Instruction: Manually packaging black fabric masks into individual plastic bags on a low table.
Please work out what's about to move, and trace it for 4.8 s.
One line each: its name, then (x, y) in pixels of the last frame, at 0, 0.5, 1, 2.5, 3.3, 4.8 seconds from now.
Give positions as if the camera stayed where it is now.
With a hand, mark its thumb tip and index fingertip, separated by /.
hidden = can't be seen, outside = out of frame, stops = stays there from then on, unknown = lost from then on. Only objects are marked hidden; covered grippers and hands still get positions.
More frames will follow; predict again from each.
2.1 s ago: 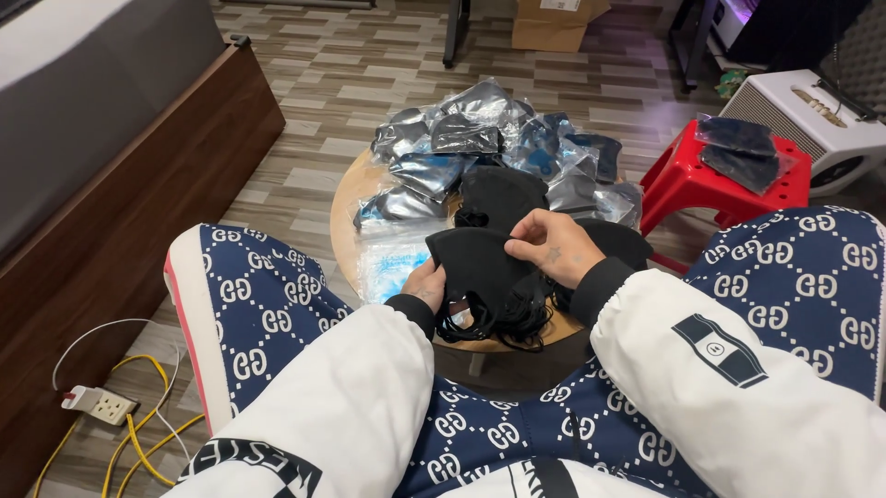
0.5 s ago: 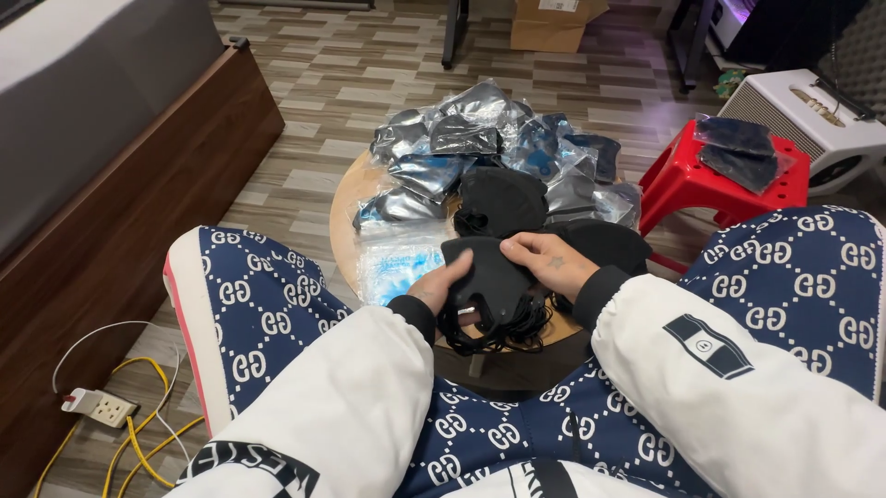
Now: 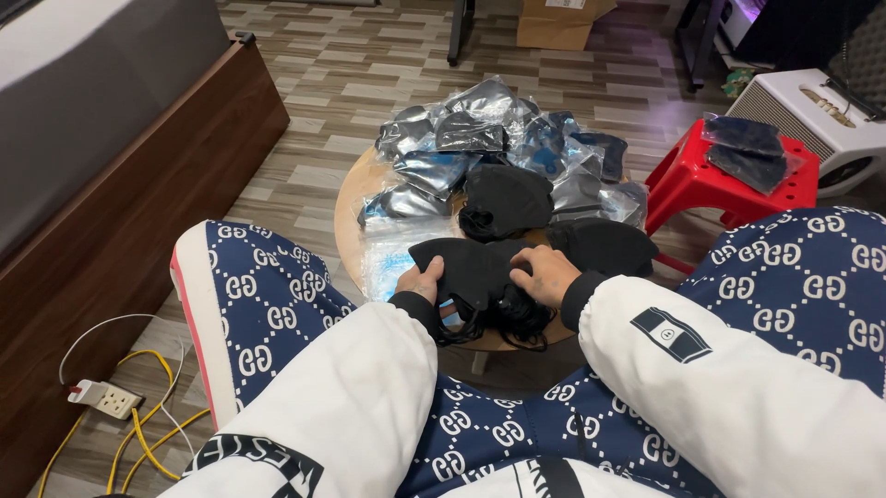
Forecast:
stack of black fabric masks: (464, 273) (462, 271) (447, 268) (481, 274) (490, 276) (446, 269)
left hand: (448, 254)/(433, 259) (445, 254)/(429, 261) (427, 253)/(409, 262) (479, 255)/(467, 256) (448, 217)/(462, 231) (423, 253)/(408, 261)
right hand: (514, 274)/(514, 264) (510, 289)/(511, 274) (513, 295)/(514, 288) (514, 255)/(516, 246) (507, 254)/(511, 256) (514, 288)/(513, 270)

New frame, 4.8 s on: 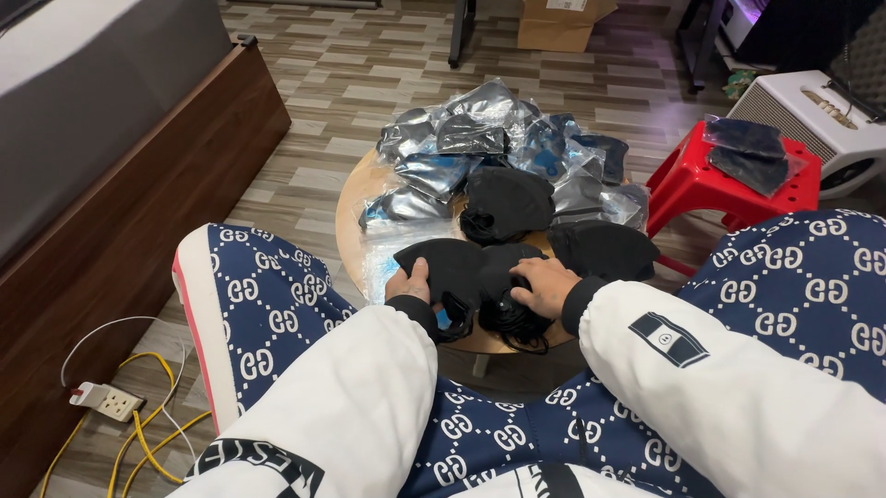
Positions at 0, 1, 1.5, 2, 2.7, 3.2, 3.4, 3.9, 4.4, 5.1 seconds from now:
stack of black fabric masks: (446, 271) (446, 270) (431, 265) (480, 269) (483, 272) (489, 266) (492, 267) (515, 269) (526, 246) (526, 247)
left hand: (423, 255)/(407, 264) (421, 256)/(404, 266) (407, 252)/(392, 263) (457, 248)/(453, 252) (472, 236)/(456, 249) (438, 215)/(459, 208) (441, 218)/(463, 212) (477, 263)/(472, 256) (402, 261)/(383, 259) (389, 265)/(371, 263)
right hand: (513, 290)/(512, 272) (526, 272)/(527, 266) (558, 224)/(555, 215) (512, 238)/(516, 229) (510, 245)/(517, 237) (512, 235)/(502, 247) (512, 239)/(499, 252) (522, 236)/(527, 241) (540, 248)/(542, 242) (540, 250)/(548, 242)

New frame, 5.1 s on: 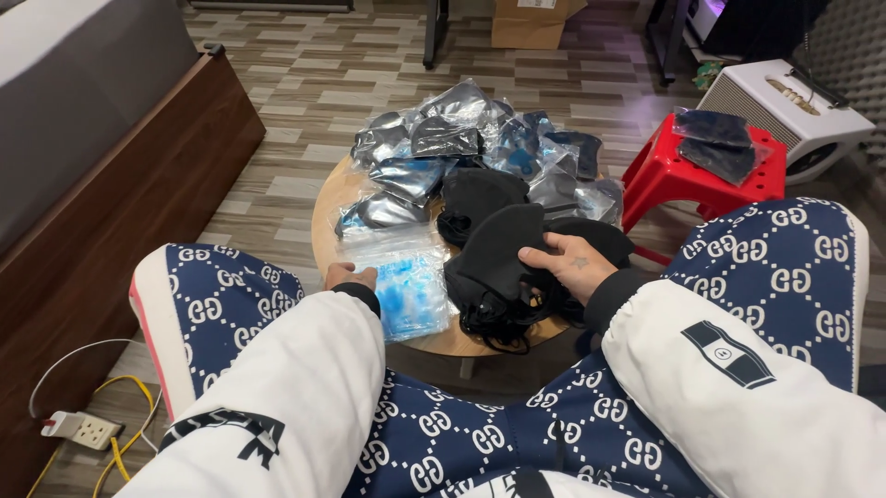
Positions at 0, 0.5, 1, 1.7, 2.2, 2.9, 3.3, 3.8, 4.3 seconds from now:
stack of black fabric masks: (504, 249) (504, 248) (504, 247) (524, 195) (511, 211) (491, 243) (490, 253) (482, 256) (447, 211)
clear plastic bag: (406, 288) (405, 283) (406, 285) (457, 259) (474, 270) (478, 250) (486, 256) (489, 254) (445, 209)
left hand: (370, 273)/(352, 271) (374, 280)/(347, 274) (366, 247)/(358, 251) (444, 238)/(438, 238) (473, 248)/(464, 239) (476, 229)/(470, 220) (472, 226)/(439, 165) (472, 245)/(461, 230) (427, 211)/(409, 210)
right hand: (517, 252)/(526, 242) (520, 252)/(524, 246) (520, 250)/(526, 243) (536, 197)/(539, 186) (528, 212)/(526, 201) (509, 236)/(501, 225) (515, 253)/(522, 257) (497, 252)/(507, 257) (549, 201)/(543, 202)

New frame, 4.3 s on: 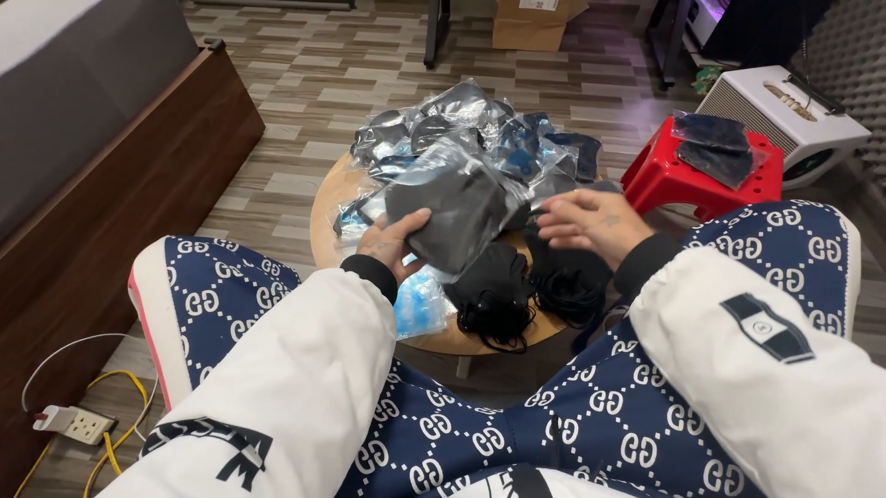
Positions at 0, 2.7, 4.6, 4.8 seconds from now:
left hand: (431, 209)/(412, 208) (431, 252)/(432, 251) (414, 288)/(408, 276) (411, 285)/(408, 273)

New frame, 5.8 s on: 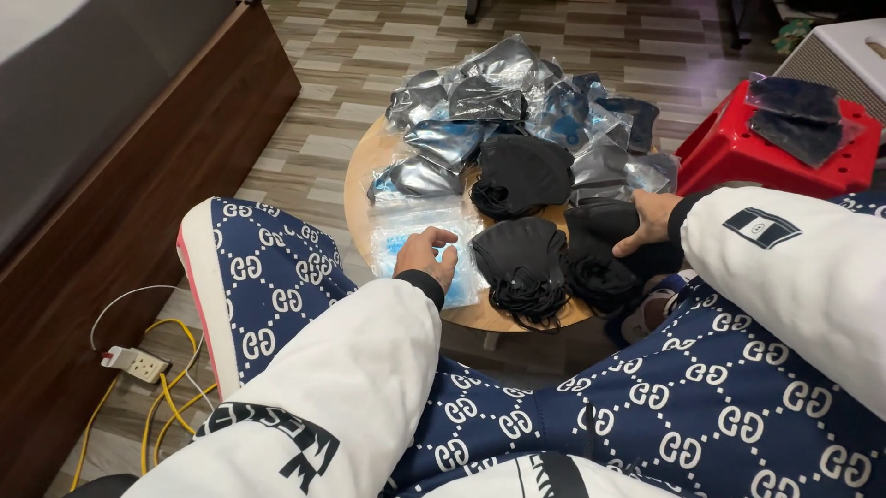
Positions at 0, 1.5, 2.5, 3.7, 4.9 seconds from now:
pile of black fabric masks: (613, 250) (524, 252) (551, 285) stops
small stack of black fabric masks: hidden hidden (532, 235) (477, 260) (500, 257)
left hand: (450, 253)/(453, 246) (467, 251)/(468, 242) (490, 222)/(478, 219) (477, 253)/(457, 253) (471, 194)/(464, 239)
right hand: (614, 255)/(635, 213) (562, 243)/(581, 208) (587, 216)/(584, 209) (554, 228)/(563, 203) (535, 240)/(541, 234)

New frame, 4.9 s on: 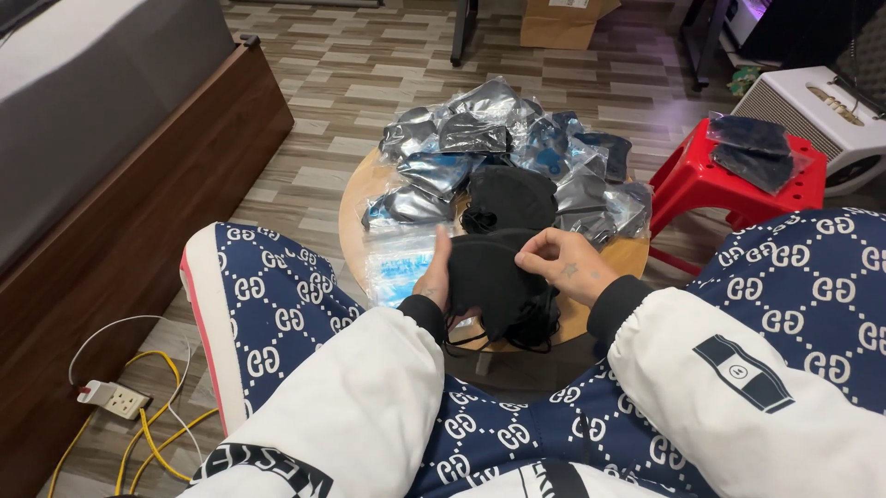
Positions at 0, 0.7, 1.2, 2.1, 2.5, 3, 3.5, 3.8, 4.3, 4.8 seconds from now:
small stack of black fabric masks: (487, 278) (496, 277) (493, 283) (466, 281) (463, 281) (482, 276) (490, 278) (495, 282) (492, 277) (456, 277)
left hand: (458, 218)/(451, 262) (452, 229)/(466, 222) (485, 253)/(474, 265) (450, 258)/(436, 271) (448, 260)/(434, 274) (455, 254)/(444, 265) (459, 219)/(461, 255) (480, 220)/(489, 239) (447, 221)/(471, 219) (443, 255)/(430, 268)
right hand: (520, 261)/(525, 256) (521, 255)/(514, 259) (517, 256)/(512, 259) (539, 259)/(552, 230) (549, 241)/(557, 232) (528, 256)/(524, 250) (521, 260)/(528, 254) (518, 254)/(515, 257) (517, 250)/(509, 259) (523, 253)/(528, 241)

